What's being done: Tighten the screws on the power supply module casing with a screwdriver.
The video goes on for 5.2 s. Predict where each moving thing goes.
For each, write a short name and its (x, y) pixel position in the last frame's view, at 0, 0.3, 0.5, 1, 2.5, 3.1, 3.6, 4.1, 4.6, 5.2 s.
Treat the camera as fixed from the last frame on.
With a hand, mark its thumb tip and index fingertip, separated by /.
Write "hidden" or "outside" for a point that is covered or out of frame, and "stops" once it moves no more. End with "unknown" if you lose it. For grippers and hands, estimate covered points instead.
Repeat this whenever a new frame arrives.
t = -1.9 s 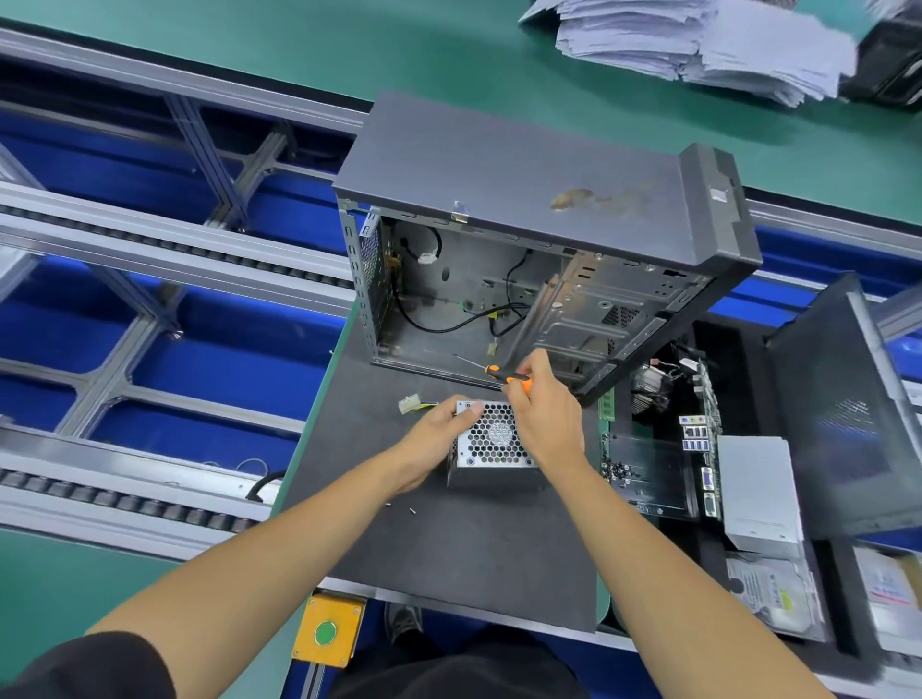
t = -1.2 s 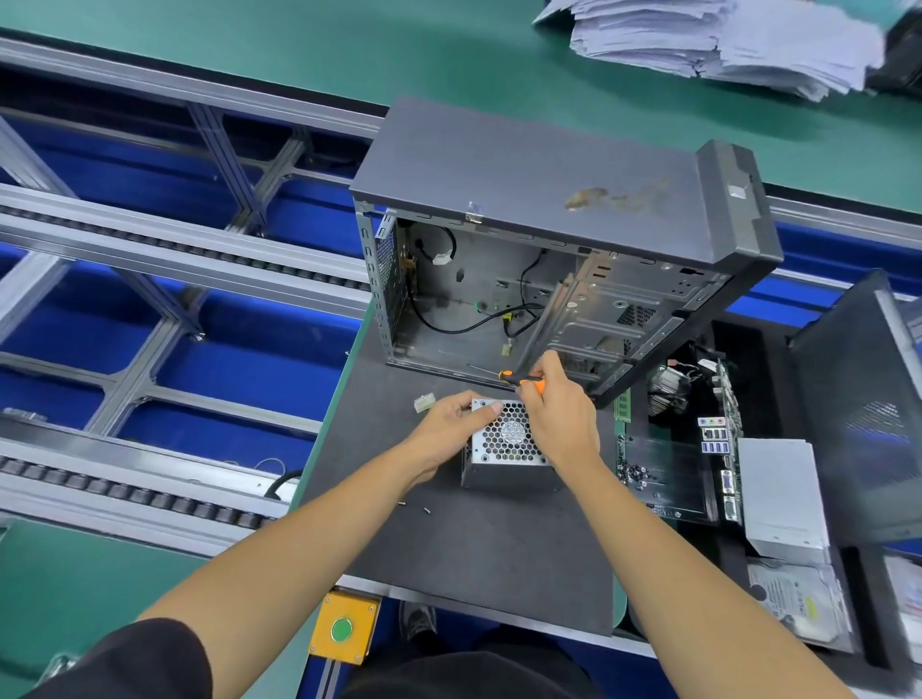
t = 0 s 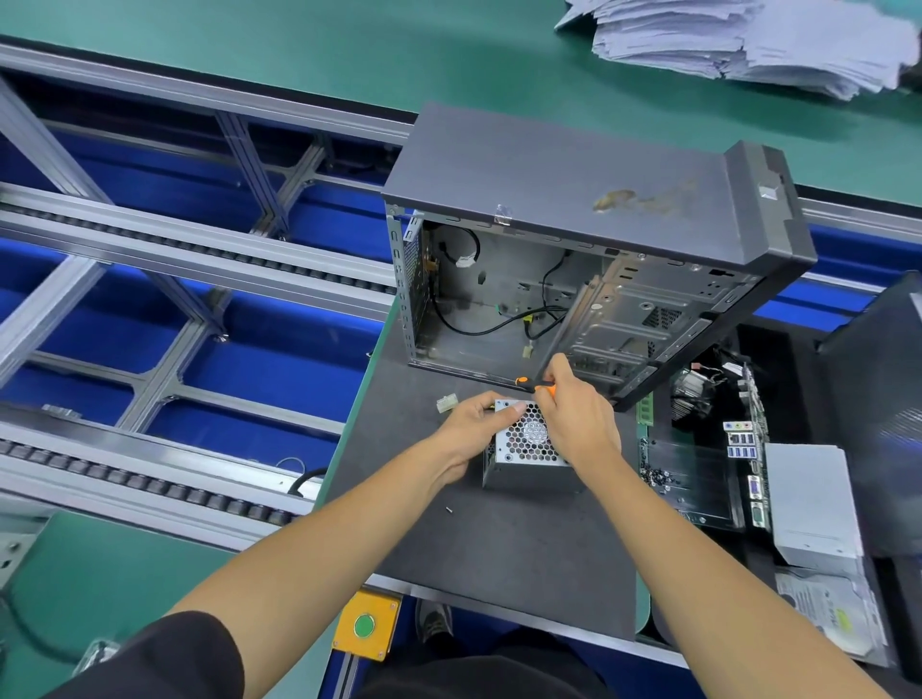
small silver screw: hidden hidden (416, 484) (414, 481) (480, 378) (480, 381) (477, 382) (481, 383) (479, 377) (476, 369)
left hand: (525, 406)/(522, 411) (527, 408)/(521, 411) (514, 410)/(505, 412) (412, 481)/(414, 466) (461, 378)/(470, 380) (465, 386)/(471, 388) (463, 385)/(467, 385) (468, 388)/(480, 381) (468, 351)/(455, 365) (524, 403)/(531, 421)

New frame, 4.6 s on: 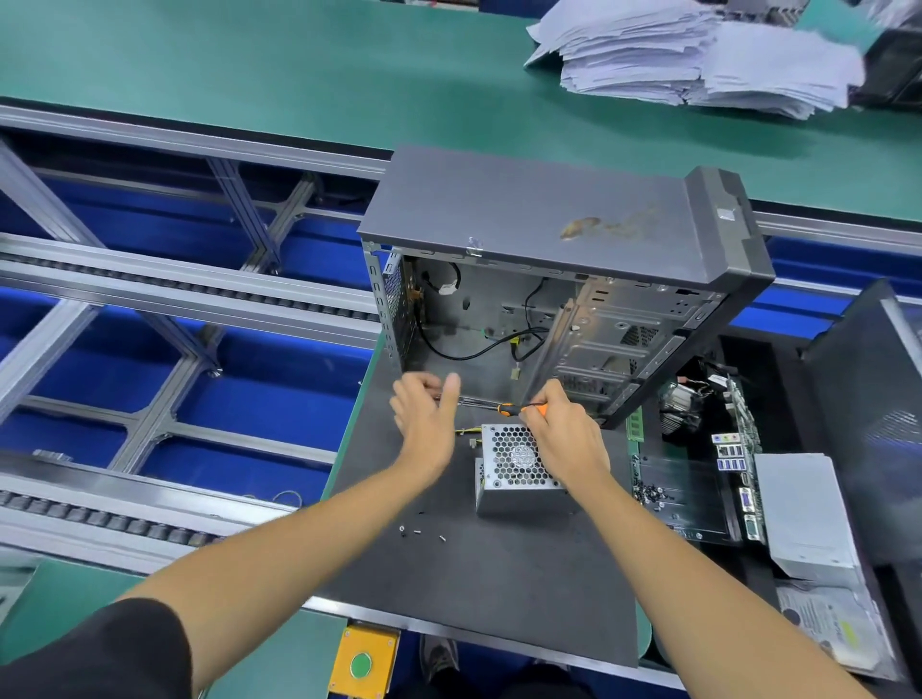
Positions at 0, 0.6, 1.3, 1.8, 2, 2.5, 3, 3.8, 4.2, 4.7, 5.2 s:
orange and black screwdriver: (513, 409) (522, 402) (607, 392) (599, 394) (592, 391) (579, 392) (578, 386) (569, 391) stops
small silver screw: (465, 403) (459, 395) (558, 437) (555, 438) (555, 437) (552, 434) (553, 432) hidden hidden hidden hidden
left hand: (453, 377)/(441, 392) (511, 427)/(519, 444) (510, 425)/(536, 427) (523, 425)/(533, 427) (533, 429)/(536, 429) (551, 444)/(538, 433) (548, 441)/(544, 424) (544, 396)/(532, 402) (534, 404)/(524, 398) stops
right hand: (530, 409)/(541, 414) (540, 407)/(543, 406) (626, 378)/(630, 375) (616, 378)/(621, 378) (605, 372)/(612, 374) (577, 375)/(594, 372) (579, 377)/(584, 362) (573, 379)/(572, 369) (576, 379)/(571, 371) (565, 375)/(558, 365) (581, 386)/(554, 373)

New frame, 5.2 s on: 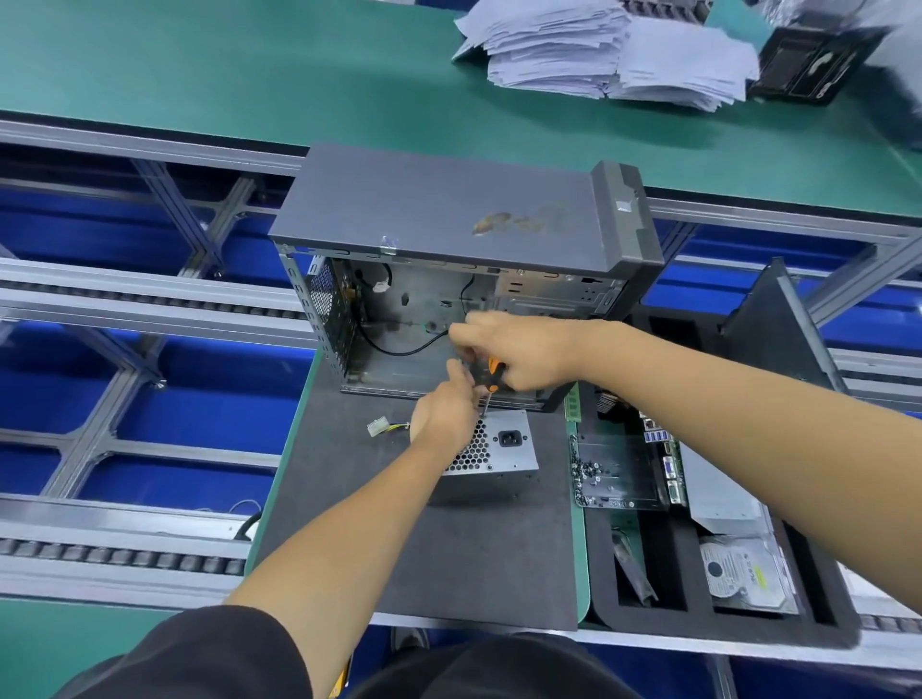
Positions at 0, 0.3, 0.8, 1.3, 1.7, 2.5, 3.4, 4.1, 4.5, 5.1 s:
orange and black screwdriver: (493, 383) (487, 383) (487, 382) (481, 384) (480, 380) (480, 376) (494, 383) (497, 405) stops
left hand: (467, 395)/(461, 386) (463, 396)/(460, 386) (466, 392)/(461, 384) (461, 399)/(464, 396) (466, 392)/(459, 387) (466, 392)/(459, 380) (475, 380)/(460, 386) (352, 538)/(345, 520) (345, 534)/(349, 527) (372, 516)/(364, 511)
right hand: (504, 373)/(477, 363) (491, 365)/(474, 357) (498, 371)/(469, 366) (499, 365)/(475, 368) (485, 364)/(466, 350) (489, 360)/(478, 354) (495, 362)/(492, 353) (503, 382)/(507, 382) (503, 394)/(504, 392) (500, 394)/(503, 391)

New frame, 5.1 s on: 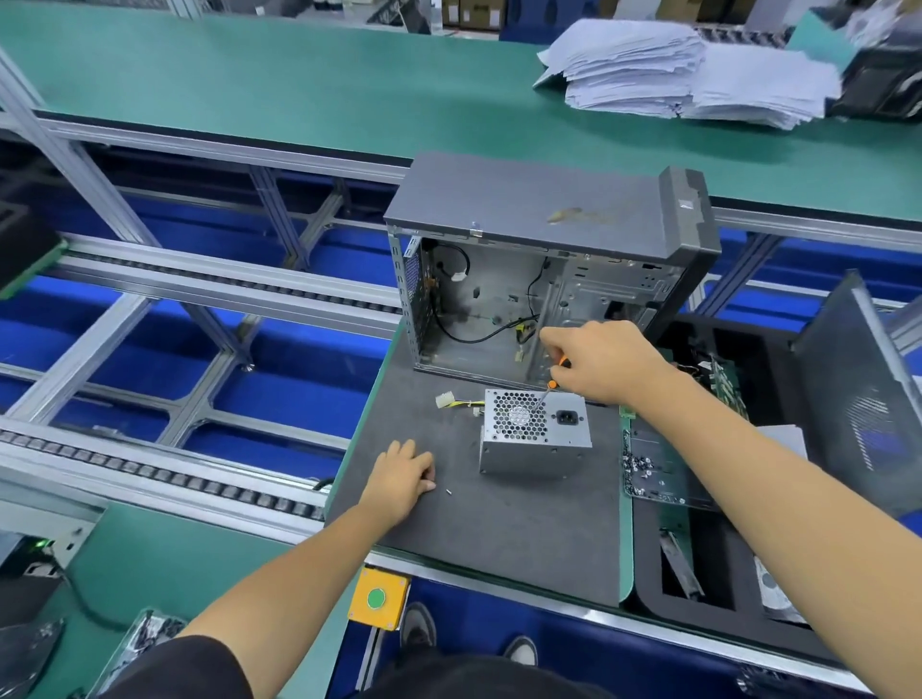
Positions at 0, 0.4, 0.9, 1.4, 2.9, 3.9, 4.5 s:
orange and black screwdriver: (556, 376) (573, 369) (584, 368) (587, 372) (565, 398) (556, 399) (565, 397)
small silver screw: (431, 483) (461, 410) (535, 406) (544, 408) (553, 437) hidden hidden
left hand: (436, 473)/(429, 469) (456, 413)/(465, 405) (538, 411)/(526, 405) (545, 416)/(542, 411) (558, 440)/(548, 432) (558, 435)/(555, 424) (554, 435)/(553, 432)
right hand: (561, 363)/(564, 360) (581, 356)/(588, 351) (596, 351)/(602, 347) (598, 351)/(603, 351) (570, 387)/(566, 379) (556, 391)/(555, 384) (557, 390)/(550, 383)

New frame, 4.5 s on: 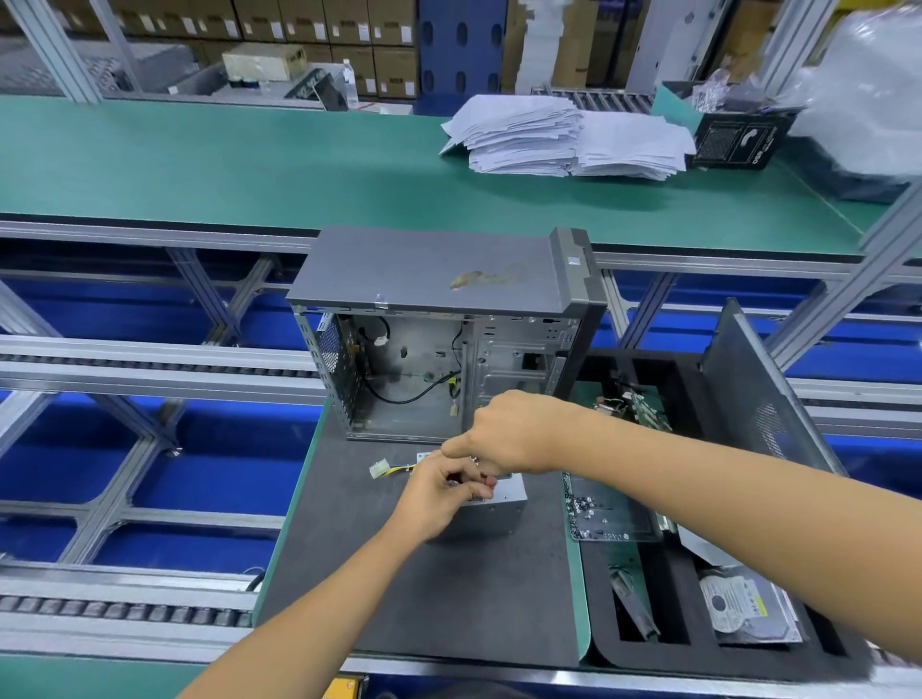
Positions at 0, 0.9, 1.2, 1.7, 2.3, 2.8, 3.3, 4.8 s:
left hand: (488, 494)/(486, 492) (475, 486)/(489, 487) (472, 491)/(486, 488) (481, 499)/(491, 488) (478, 493)/(491, 483) (481, 500)/(491, 483) (485, 499)/(490, 473) (349, 558)/(341, 547)
right hand: (479, 452)/(472, 445) (487, 460)/(464, 435) (477, 455)/(461, 451) (477, 467)/(458, 469) (475, 460)/(454, 466) (479, 445)/(483, 421) (481, 461)/(474, 461) (489, 445)/(494, 443)

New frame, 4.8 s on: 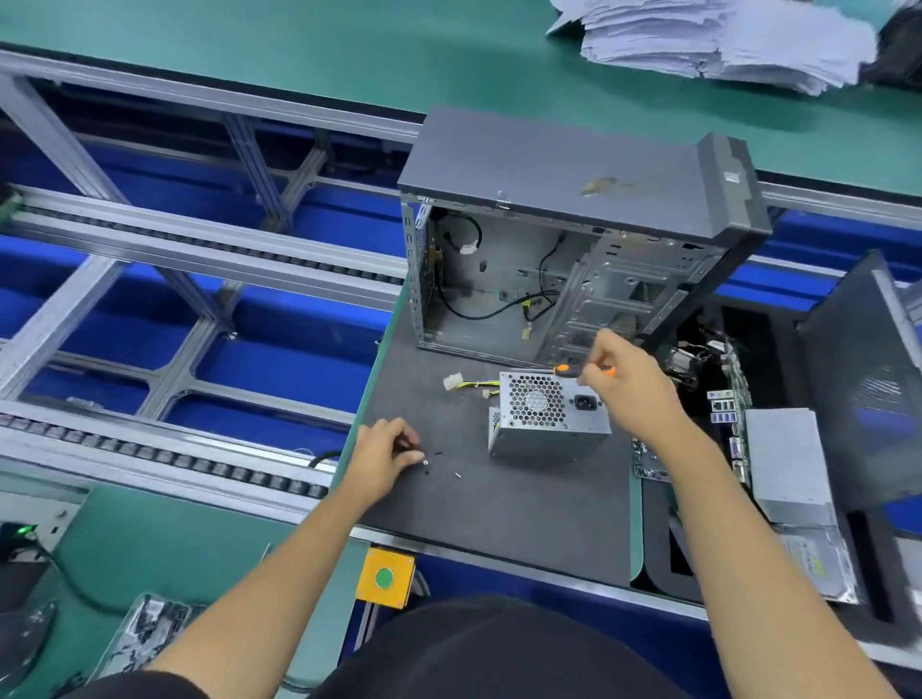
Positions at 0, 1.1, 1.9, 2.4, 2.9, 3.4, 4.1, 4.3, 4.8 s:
orange and black screwdriver: (575, 370) (574, 374) (574, 358) (527, 324) (522, 329) (527, 330) (519, 337) stops
small silver screw: (425, 464) (503, 382) (516, 375) stops
left hand: (421, 457)/(414, 446) (503, 388)/(500, 380) (513, 384)/(509, 376) (522, 376)/(510, 367) (520, 384)/(509, 375) (515, 384)/(506, 373) (509, 388)/(495, 376) (509, 388)/(498, 375) (506, 385)/(508, 375)
right hand: (589, 372)/(596, 371) (597, 377)/(594, 376) (587, 357)/(592, 358) (522, 309)/(536, 311) (514, 309)/(529, 312) (526, 312)/(523, 308) (525, 327)/(522, 321) (546, 323)/(521, 335) (520, 325)/(527, 320)

